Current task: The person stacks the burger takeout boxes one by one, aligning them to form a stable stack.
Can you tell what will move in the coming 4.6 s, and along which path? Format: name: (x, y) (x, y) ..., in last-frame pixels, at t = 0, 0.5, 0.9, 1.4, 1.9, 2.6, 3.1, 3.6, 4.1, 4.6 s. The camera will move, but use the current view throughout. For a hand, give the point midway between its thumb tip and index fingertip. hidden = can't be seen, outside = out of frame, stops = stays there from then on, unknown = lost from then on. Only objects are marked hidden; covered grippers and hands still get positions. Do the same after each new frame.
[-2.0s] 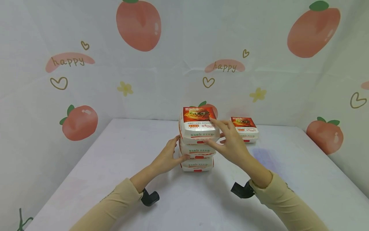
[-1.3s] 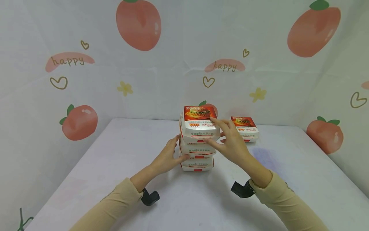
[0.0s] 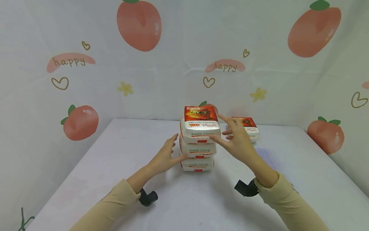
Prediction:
left hand: (182, 145) (179, 136) (180, 133) stops
right hand: (213, 126) (232, 119) (245, 120) (253, 124) (253, 130) (252, 133) stops

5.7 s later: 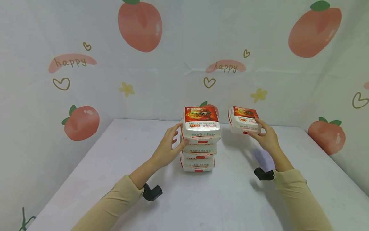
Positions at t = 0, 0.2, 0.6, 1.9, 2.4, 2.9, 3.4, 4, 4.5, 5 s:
white and red burger box: (244, 120) (244, 119) (243, 115) (245, 107) (245, 104) (243, 101) (240, 98) (234, 97) (229, 98) (221, 102)
right hand: (252, 125) (252, 124) (251, 121) (254, 114) (255, 111) (252, 109) (250, 106) (245, 105) (239, 107) (232, 109)

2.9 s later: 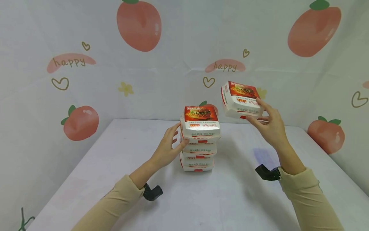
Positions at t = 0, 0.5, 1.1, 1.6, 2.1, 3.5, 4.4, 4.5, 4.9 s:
white and red burger box: (242, 100) (239, 98) (234, 96) (228, 98) (220, 102) (205, 104) stops
right hand: (252, 108) (250, 105) (244, 105) (239, 106) (231, 109) (217, 110) stops

